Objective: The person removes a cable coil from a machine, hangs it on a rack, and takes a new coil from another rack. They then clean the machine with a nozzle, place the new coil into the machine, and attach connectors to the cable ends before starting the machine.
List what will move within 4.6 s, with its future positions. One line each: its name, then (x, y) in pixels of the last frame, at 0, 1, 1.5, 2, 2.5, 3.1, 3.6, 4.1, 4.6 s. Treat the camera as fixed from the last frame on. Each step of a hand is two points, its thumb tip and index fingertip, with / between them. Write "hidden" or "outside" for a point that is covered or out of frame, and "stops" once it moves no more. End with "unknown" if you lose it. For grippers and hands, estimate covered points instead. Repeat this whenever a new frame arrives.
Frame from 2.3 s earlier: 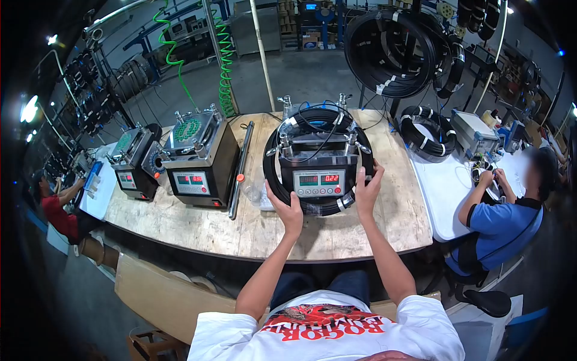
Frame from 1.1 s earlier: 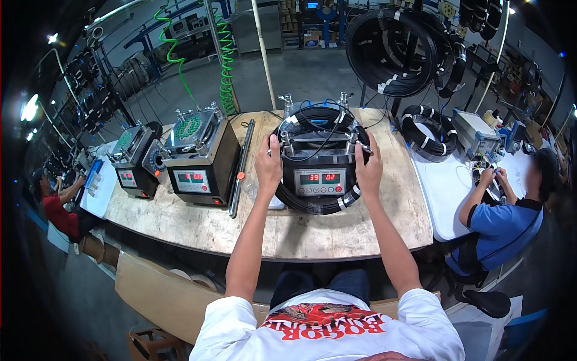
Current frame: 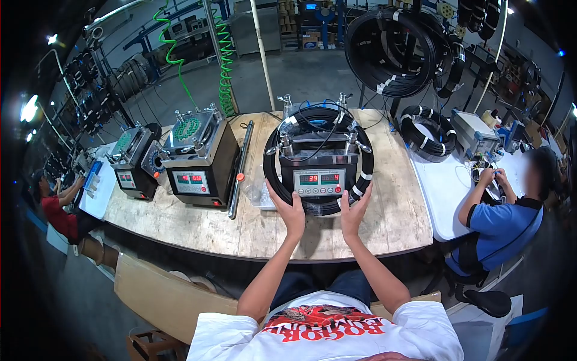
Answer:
left hand: (295, 193)/(266, 179) (274, 144)/(263, 136) (274, 136)/(275, 135) (275, 144)/(270, 135) (294, 193)/(268, 182) (294, 192)/(268, 182) (278, 137)/(268, 127) (275, 137)/(275, 131) (277, 153)/(266, 142)
right hand: (345, 193)/(372, 181) (363, 137)/(364, 127) (362, 156)/(371, 141) (349, 191)/(370, 180) (350, 190)/(370, 179) (364, 134)/(362, 125) (365, 135)/(363, 125) (362, 161)/(373, 145) (348, 193)/(372, 182)

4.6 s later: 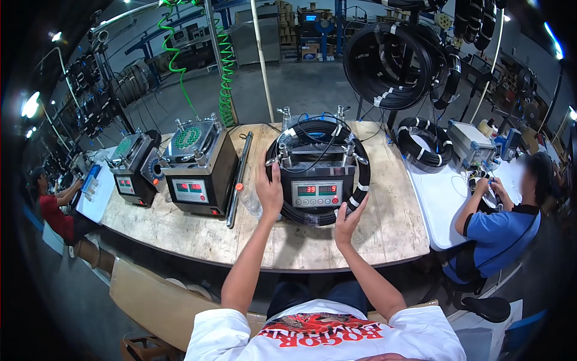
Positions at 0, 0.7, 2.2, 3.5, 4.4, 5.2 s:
left hand: (275, 164)/(265, 153) (292, 203)/(267, 193) (274, 149)/(273, 145) (272, 153)/(272, 149) (272, 153)/(273, 148) (273, 152)/(272, 142)
right hand: (344, 204)/(368, 193) (362, 170)/(372, 160) (358, 182)/(372, 169) (344, 106)/(347, 102) (338, 103)/(344, 101) (362, 146)/(360, 137)

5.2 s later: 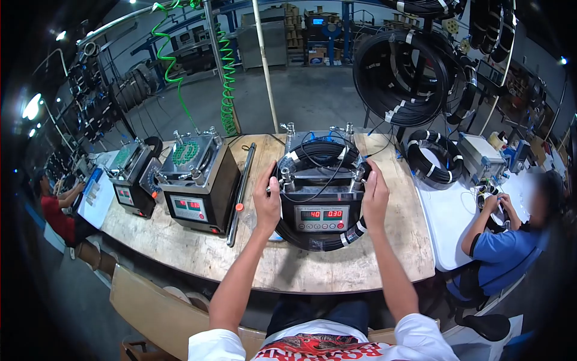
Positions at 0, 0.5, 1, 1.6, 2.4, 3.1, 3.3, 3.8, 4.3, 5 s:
left hand: (275, 177)/(273, 164) (276, 119)/(283, 120) (280, 115)/(286, 120) (293, 115)/(298, 122) (272, 192)/(268, 177) (266, 184)/(262, 187) (276, 189)/(273, 183) (289, 199)/(288, 188) stops
right hand: (372, 173)/(370, 160) (370, 182)/(370, 162) (373, 179)/(371, 164) (374, 179)/(371, 164) (372, 180)/(371, 164) (374, 178)/(371, 165) (373, 179)/(372, 167) (370, 183)/(375, 183) (363, 188)/(377, 172) (351, 145)/(357, 139)

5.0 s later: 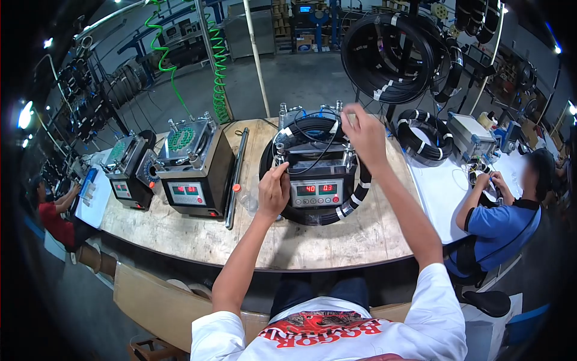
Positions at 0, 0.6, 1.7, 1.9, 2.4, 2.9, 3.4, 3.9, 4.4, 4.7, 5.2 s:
black cable coil with white tape and blue connectors: (315, 171) (315, 171) (315, 171) (315, 171) (315, 171) (315, 171) (317, 172) (316, 172) (319, 170) (317, 170) (321, 270)
left hand: (285, 173)/(286, 163) (284, 176)/(286, 164) (301, 116)/(300, 109) (303, 113)/(301, 111) (281, 113)/(273, 115) (290, 183)/(286, 184) (267, 169)/(260, 153) (274, 181)/(263, 155) (273, 187)/(262, 155) (267, 181)/(251, 148) (275, 276)/(266, 248)
right hand: (342, 119)/(347, 113) (325, 114)/(321, 109) (325, 114)/(326, 112) (323, 116)/(327, 110) (344, 111)/(350, 109) (349, 152)/(348, 162) (371, 150)/(369, 133) (367, 167)/(371, 150) (363, 175)/(371, 152) (368, 170)/(376, 145) (368, 263)/(372, 243)

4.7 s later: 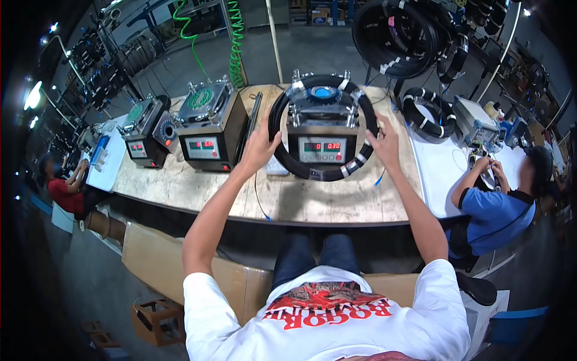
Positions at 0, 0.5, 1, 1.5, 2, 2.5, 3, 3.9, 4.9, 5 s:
black cable coil with white tape and blue connectors: (323, 127) (321, 220) stops
square metal fixture plate with blue ring: (322, 93) (322, 93) (322, 93) (323, 92) (320, 81) (298, 65) stops
metal spray nozzle on green coiled hose: hidden hidden hidden hidden hidden hidden hidden (242, 65) (324, 60) (324, 54)
left hand: (279, 134)/(267, 105) (279, 222)/(273, 196) (285, 213)/(279, 196) (296, 92)/(297, 91) (307, 93)/(302, 85) (284, 72)/(274, 80) (253, 67)/(252, 74) (225, 37)/(229, 38) (288, 38)/(292, 34) (269, 48)/(268, 42)
right hand: (368, 131)/(376, 110) (364, 219)/(369, 201) (354, 209)/(361, 201) (351, 94)/(353, 93) (343, 73)/(352, 65) (339, 75)/(341, 64) (346, 84)/(342, 78) (345, 85)/(340, 80) (320, 69)/(306, 58) (320, 63)/(306, 52)

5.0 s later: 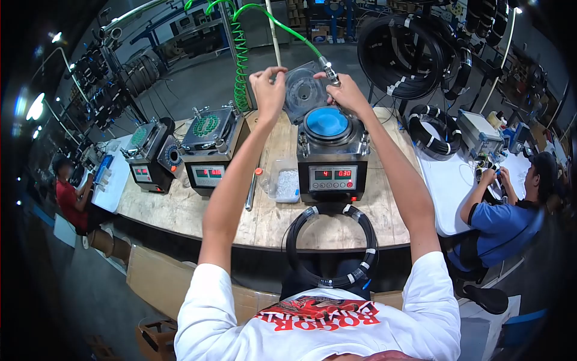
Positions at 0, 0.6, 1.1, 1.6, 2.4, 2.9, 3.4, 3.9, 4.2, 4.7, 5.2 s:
round blue polishing pad: (326, 122) (326, 122) (326, 122) (331, 122) (314, 101) (313, 104) (330, 123) stops
metal spray nozzle on green coiled hose: (334, 80) (333, 88) (324, 76) (351, 84) (354, 85) (355, 86) (358, 85) (272, 110) (256, 102) (223, 102) hidden
left hand: (277, 74)/(276, 68) (287, 104)/(282, 93) (290, 110)/(283, 98) (332, 133)/(331, 114) (307, 102)/(318, 86) (307, 113)/(310, 101) (332, 119)/(331, 108) (260, 64)/(270, 67) (247, 58)/(246, 60) (218, 77)/(219, 79) (222, 89)/(219, 82)
right hand: (330, 90)/(315, 78) (331, 98)/(317, 90) (318, 87)/(306, 80) (348, 92)/(339, 86) (348, 89)/(340, 86) (349, 88)/(342, 85) (344, 84)/(346, 79) (324, 115)/(321, 99) (327, 138)/(332, 109) (327, 137)/(336, 121) (326, 133)/(337, 122)

